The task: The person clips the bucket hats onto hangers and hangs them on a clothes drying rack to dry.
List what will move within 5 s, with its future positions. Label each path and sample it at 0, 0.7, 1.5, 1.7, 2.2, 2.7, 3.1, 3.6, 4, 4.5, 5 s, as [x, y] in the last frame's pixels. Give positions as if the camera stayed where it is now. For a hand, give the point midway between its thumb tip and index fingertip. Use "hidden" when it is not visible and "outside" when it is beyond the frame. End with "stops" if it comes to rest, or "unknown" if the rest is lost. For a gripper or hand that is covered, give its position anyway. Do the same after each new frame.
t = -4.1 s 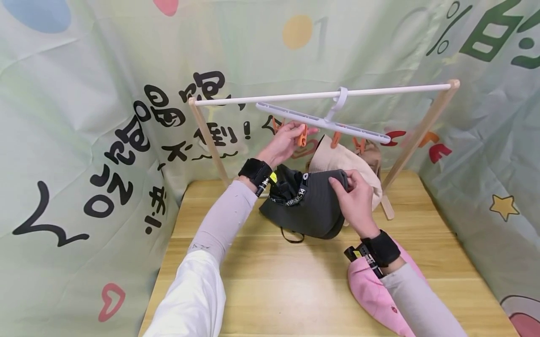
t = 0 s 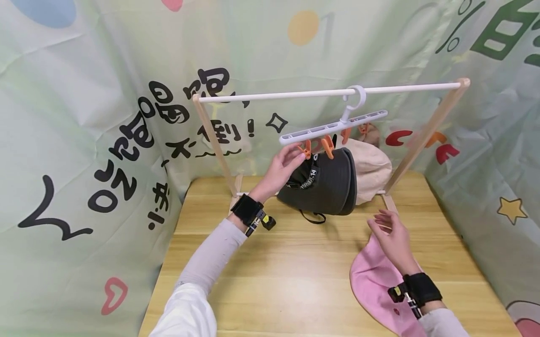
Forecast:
pink bucket hat: [384, 286] [384, 286] [394, 284] [393, 284] [392, 282] [391, 277] [380, 268] [366, 254] [350, 237] [336, 212] [330, 198]
left hand: [307, 151] [316, 147] [314, 145] [314, 145] [314, 147] [314, 150] [316, 152] [317, 151] [319, 149] [322, 149] [326, 150]
right hand: [380, 216] [398, 241] [395, 247] [392, 250] [388, 247] [388, 241] [388, 235] [385, 230] [380, 222] [367, 210] [352, 200]

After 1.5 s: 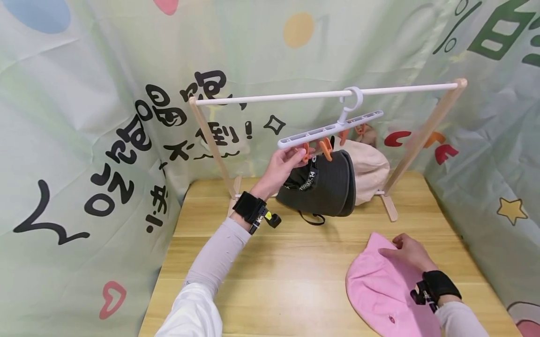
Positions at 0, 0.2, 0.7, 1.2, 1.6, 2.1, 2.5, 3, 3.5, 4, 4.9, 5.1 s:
pink bucket hat: [388, 288] [387, 288] [386, 286] [383, 282] [370, 274] [352, 261] [332, 246] [315, 222] [316, 205] [310, 194] [301, 192] [296, 193]
left hand: [311, 147] [311, 146] [311, 148] [311, 152] [313, 153] [314, 153] [316, 151] [318, 151] [323, 151] [326, 149] [325, 155] [323, 153]
right hand: [395, 249] [392, 251] [387, 249] [387, 242] [387, 236] [384, 231] [378, 223] [365, 211] [350, 202] [339, 194] [332, 181] [327, 181]

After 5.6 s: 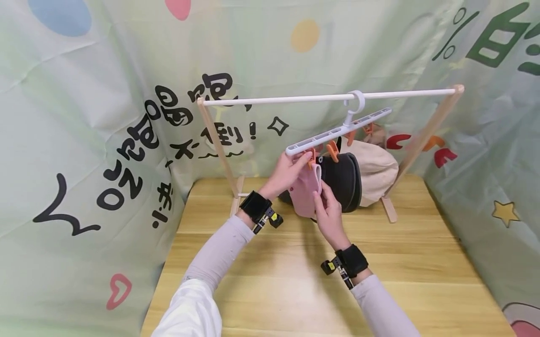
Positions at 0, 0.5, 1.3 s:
pink bucket hat: [305, 189] [294, 185] [279, 181]
lavender hanger with orange clips: [345, 129] [337, 129] [330, 127]
left hand: [318, 151] [302, 144] [286, 134]
right hand: [320, 186] [302, 195] [288, 199]

